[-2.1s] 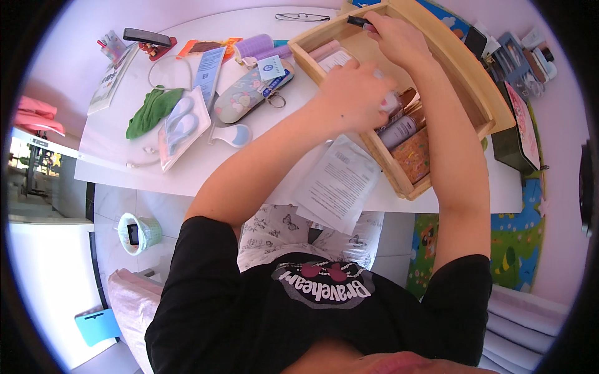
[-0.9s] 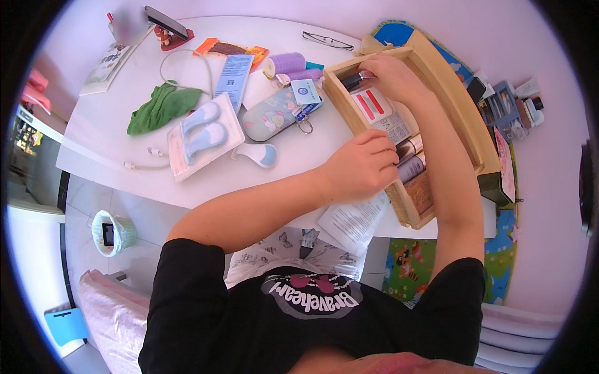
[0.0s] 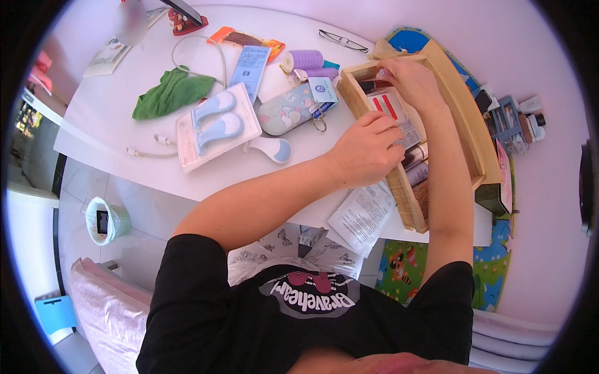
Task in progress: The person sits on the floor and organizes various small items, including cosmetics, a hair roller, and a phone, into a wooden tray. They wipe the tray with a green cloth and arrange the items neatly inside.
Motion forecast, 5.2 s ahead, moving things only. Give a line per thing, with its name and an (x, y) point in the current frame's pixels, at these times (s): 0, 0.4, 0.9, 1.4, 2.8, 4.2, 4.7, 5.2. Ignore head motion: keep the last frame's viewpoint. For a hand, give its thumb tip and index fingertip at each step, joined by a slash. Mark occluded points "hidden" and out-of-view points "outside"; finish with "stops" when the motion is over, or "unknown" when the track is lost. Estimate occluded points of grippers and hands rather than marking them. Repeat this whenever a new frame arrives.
light blue patterned glasses case: (293, 108) (293, 108) (293, 108) (293, 108) (293, 108) (304, 104) (314, 68) (385, 75)
left hand: (392, 157)/(393, 151) (393, 158)/(395, 152) (390, 156)/(393, 151) (389, 126)/(378, 95) (331, 80)/(334, 57) (298, 128)/(311, 81) (306, 92)/(298, 48) (378, 95)/(368, 39)
right hand: (385, 78)/(386, 71) (376, 75)/(375, 69) (372, 77)/(368, 69) (395, 78)/(398, 73) (390, 71)/(392, 61) (379, 67)/(380, 57) (379, 67)/(380, 56) (384, 53)/(377, 34)

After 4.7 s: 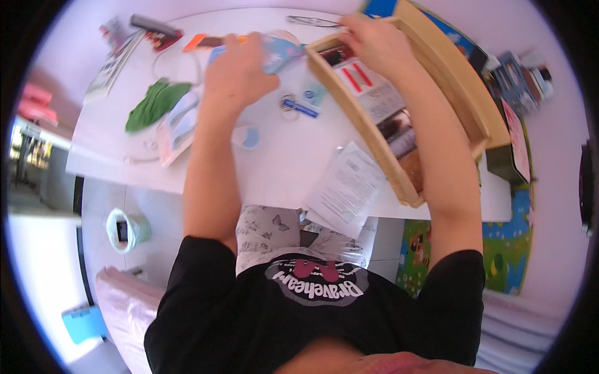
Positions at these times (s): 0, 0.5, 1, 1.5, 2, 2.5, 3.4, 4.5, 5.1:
light blue patterned glasses case: (269, 53) (345, 42) (397, 40) (408, 69) (414, 89) (421, 90) (430, 92) (404, 85) (406, 84)
left hand: (270, 78)/(255, 38) (335, 63)/(303, 9) (340, 71)/(331, 29) (337, 74)/(335, 37) (338, 78)/(335, 45) (342, 78)/(341, 47) (345, 88)/(349, 63) (345, 90)/(346, 70) (341, 91)/(341, 73)
right hand: (342, 36)/(342, 25) (323, 17)/(320, 3) (401, 6)/outside (389, 38)/(382, 34) (397, 71)/(391, 56) (414, 81)/(400, 53) (427, 82)/(413, 56) (397, 82)/(388, 59) (403, 87)/(401, 59)

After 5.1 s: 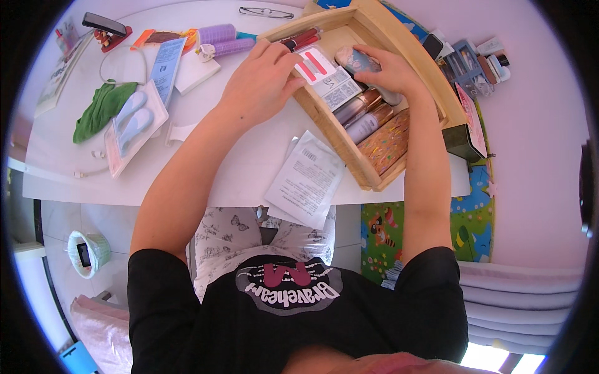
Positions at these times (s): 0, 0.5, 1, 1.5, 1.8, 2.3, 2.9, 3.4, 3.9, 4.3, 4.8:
light blue patterned glasses case: (366, 71) (347, 53) (349, 55) (349, 50) (345, 55) (341, 53) (343, 54) (341, 53) (340, 56) (343, 57) (339, 53)
left hand: (297, 80)/(297, 62) (295, 80)/(292, 65) (297, 80)/(294, 67) (301, 80)/(293, 69) (305, 79)/(293, 67) (305, 77)/(295, 58) (349, 127)/(348, 107) (353, 127)/(355, 114) (354, 129)/(353, 119) stops
right hand: (358, 75)/(356, 48) (341, 56)/(348, 34) (346, 60)/(354, 41) (348, 60)/(358, 37) (345, 64)/(350, 44) (341, 60)/(345, 42) (340, 62)/(346, 48) (337, 62)/(343, 46) (337, 63)/(339, 47) (343, 63)/(345, 39) (339, 64)/(348, 49)

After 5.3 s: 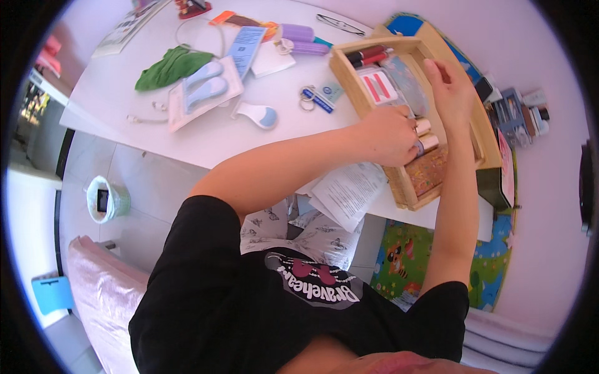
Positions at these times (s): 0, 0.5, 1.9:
right hand: (426, 63)/(430, 64) outside/(346, 306) (243, 36)/(241, 24)

